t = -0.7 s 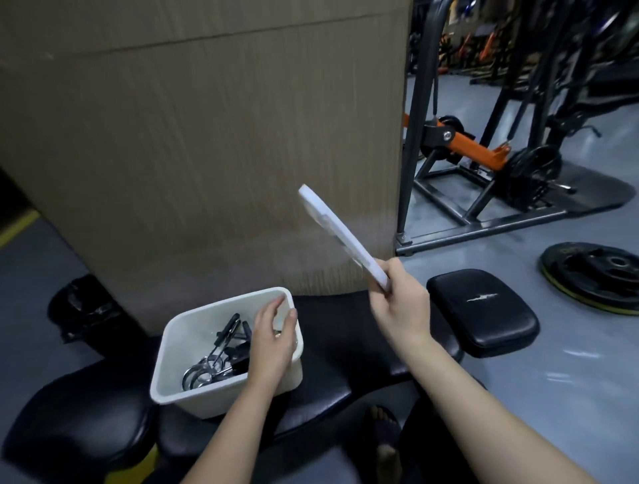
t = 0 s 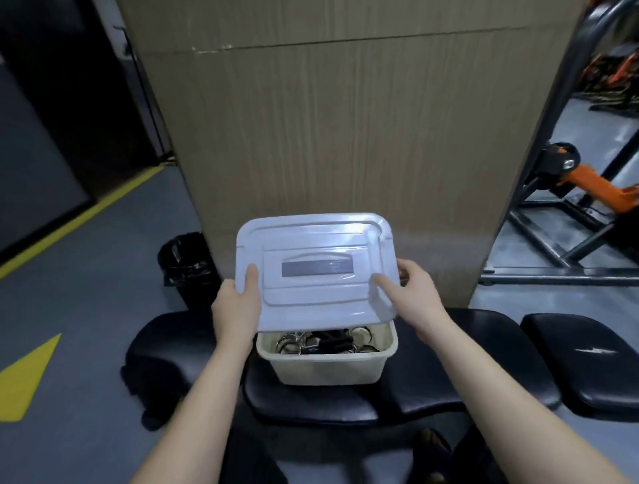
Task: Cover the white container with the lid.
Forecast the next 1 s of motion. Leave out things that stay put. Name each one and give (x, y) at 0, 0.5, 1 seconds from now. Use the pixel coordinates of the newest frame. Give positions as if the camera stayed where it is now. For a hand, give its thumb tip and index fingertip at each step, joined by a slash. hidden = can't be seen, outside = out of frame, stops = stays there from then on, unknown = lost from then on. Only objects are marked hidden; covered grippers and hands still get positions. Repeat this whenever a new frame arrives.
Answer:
white plastic lid with grey handle: (316, 269) (328, 319) (327, 318)
left hand: (247, 266)/(250, 295) (271, 317)/(261, 323) (273, 300)/(267, 307)
right hand: (376, 274)/(384, 263) (382, 310)/(394, 323) (381, 302)/(391, 319)

